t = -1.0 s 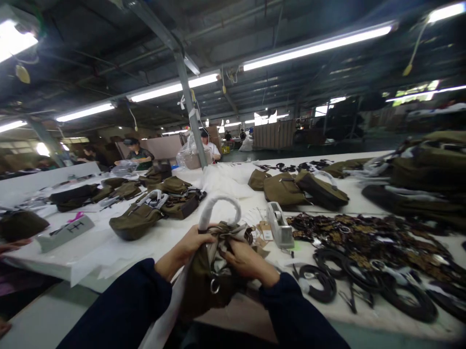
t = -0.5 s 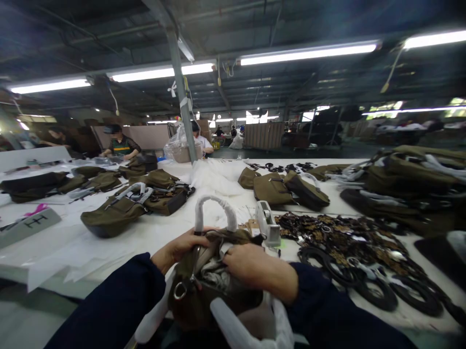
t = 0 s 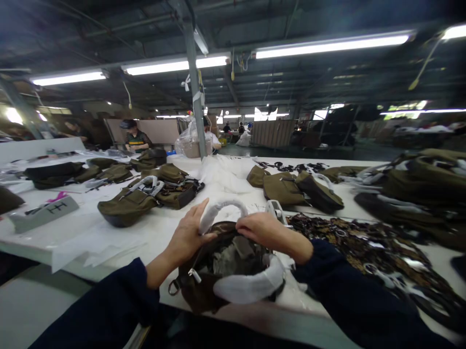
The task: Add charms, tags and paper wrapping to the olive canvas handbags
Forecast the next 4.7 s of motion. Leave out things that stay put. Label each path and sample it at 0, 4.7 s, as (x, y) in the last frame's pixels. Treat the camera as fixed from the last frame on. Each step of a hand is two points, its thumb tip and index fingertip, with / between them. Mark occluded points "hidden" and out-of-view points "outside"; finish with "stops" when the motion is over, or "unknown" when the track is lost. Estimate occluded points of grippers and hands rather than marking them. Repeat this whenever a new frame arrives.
olive canvas handbag with white-wrapped handles: (222, 269) (224, 253)
left hand: (215, 232)/(210, 203) (191, 227)/(191, 229)

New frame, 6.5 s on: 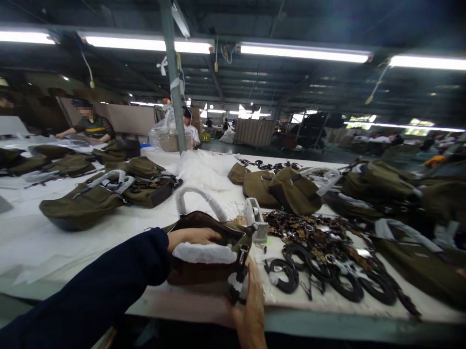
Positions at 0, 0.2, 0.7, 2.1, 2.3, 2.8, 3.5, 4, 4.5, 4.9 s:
olive canvas handbag with white-wrapped handles: (209, 254) (205, 251) (196, 253) (194, 252) (194, 253) stops
coiled black shoulder strap: (238, 283) (248, 281) (233, 217) hidden hidden hidden hidden hidden hidden hidden
left hand: (222, 249)/(228, 243) (217, 242)/(227, 237) (210, 239)/(219, 225) (193, 231)/(195, 222) (190, 234)/(197, 225) (183, 256)/(194, 247) (178, 258)/(185, 263) (178, 256)/(184, 261) (174, 261)/(182, 265) (176, 261)/(185, 264)
right hand: (232, 297)/(252, 267) (246, 293)/(251, 275) (238, 216)/(233, 209) (204, 234)/(204, 238) (205, 237)/(205, 240) (202, 243)/(198, 241) (193, 248)/(188, 253) (193, 257)/(191, 262) (191, 258)/(186, 257) (197, 263)/(196, 266)

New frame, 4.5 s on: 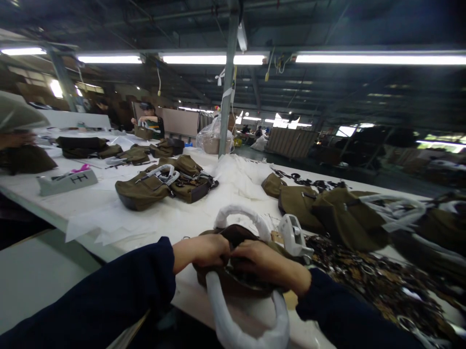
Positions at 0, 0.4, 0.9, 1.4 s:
right hand: (237, 267)/(231, 264) (243, 274)/(240, 277) unknown

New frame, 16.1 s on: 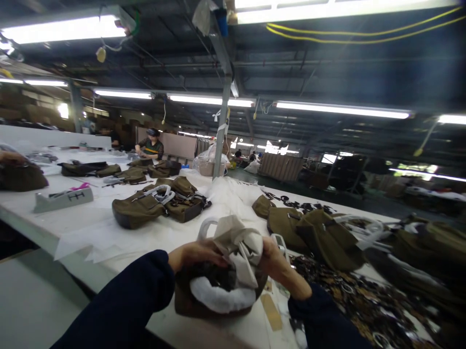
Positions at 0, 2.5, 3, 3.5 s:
right hand: (247, 253)/(244, 252) (235, 265)/(229, 263) (231, 261)/(229, 264) (231, 266)/(226, 268)

